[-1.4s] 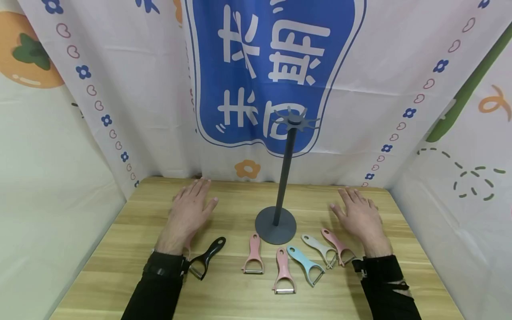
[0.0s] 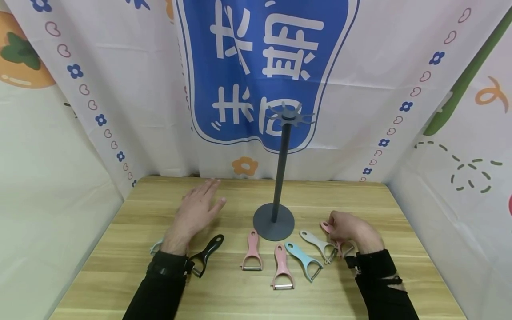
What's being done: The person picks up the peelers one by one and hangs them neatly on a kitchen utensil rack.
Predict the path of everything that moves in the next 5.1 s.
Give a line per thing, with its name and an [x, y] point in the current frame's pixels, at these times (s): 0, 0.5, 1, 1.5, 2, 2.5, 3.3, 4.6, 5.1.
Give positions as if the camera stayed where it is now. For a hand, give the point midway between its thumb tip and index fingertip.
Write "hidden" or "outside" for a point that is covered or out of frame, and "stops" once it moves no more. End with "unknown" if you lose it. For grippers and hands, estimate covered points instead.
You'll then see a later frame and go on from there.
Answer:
pink peeler: [337, 240] [338, 232] [337, 228] [337, 227] [335, 222] [327, 205] [321, 188] [309, 160] [304, 150]
left hand: [215, 189] [231, 189] [253, 185] [275, 185] stops
right hand: [322, 230] [325, 221] [325, 219] [324, 219] [320, 215] [312, 197] [312, 180] [302, 151] [299, 140]

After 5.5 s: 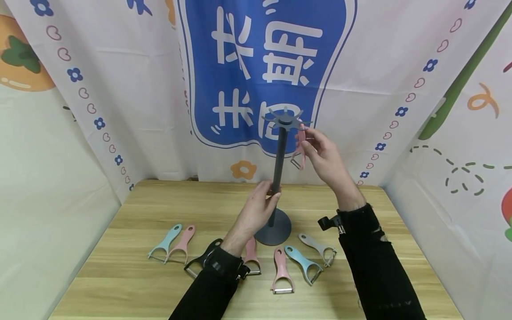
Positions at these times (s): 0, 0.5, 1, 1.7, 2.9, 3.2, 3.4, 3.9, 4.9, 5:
pink peeler: [300, 147] [295, 142] [293, 132] [291, 130] [281, 135] stops
right hand: [294, 136] [288, 128] [283, 120] [280, 116] [276, 126] [276, 131] [281, 137] [291, 152] [301, 180] [302, 183]

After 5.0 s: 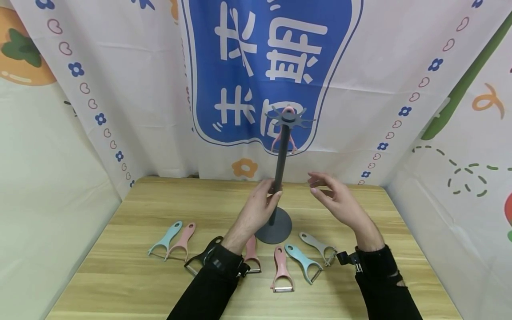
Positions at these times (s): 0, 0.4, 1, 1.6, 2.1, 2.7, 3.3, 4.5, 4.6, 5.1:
white peeler: [319, 245] [319, 245] [319, 245] [319, 245] [319, 245] [319, 245] [320, 244] [317, 220] [316, 218] [316, 206]
right hand: [303, 182] [305, 189] [302, 199] [301, 209] [302, 224] [304, 240] [306, 240] [303, 216] [303, 213] [305, 201]

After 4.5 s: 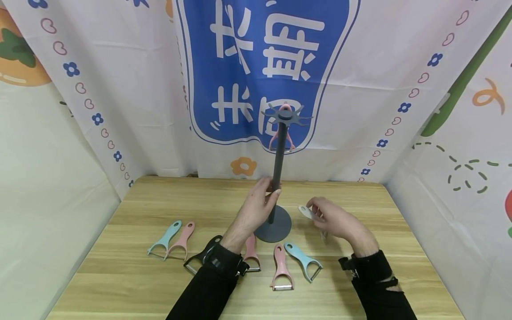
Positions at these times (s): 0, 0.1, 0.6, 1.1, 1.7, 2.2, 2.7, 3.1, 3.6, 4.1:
white peeler: [316, 219] [315, 216] [315, 204] [314, 195] [315, 190] [313, 187] [311, 182] [312, 176] [312, 166] [310, 157]
right hand: [302, 214] [302, 212] [303, 199] [305, 189] [307, 184] [307, 182] [305, 176] [306, 170] [306, 159] [305, 150]

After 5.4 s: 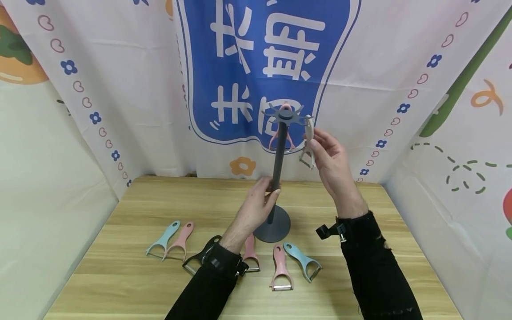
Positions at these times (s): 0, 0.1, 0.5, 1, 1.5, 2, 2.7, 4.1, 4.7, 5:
white peeler: [309, 142] [309, 140] [310, 132] [306, 126] [302, 128] [299, 131] stops
right hand: [303, 136] [303, 135] [305, 127] [301, 120] [298, 123] [294, 129] [296, 130] [295, 168] [287, 189] [286, 198]

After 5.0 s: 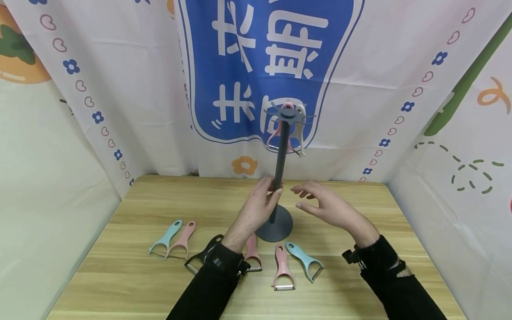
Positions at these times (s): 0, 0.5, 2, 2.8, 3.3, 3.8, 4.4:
light blue peeler: [306, 259] [306, 259] [305, 259] [308, 250] [307, 242] [307, 232] [306, 221]
right hand: [288, 198] [287, 214] [287, 251] [292, 249] [291, 240] [291, 231] [292, 218]

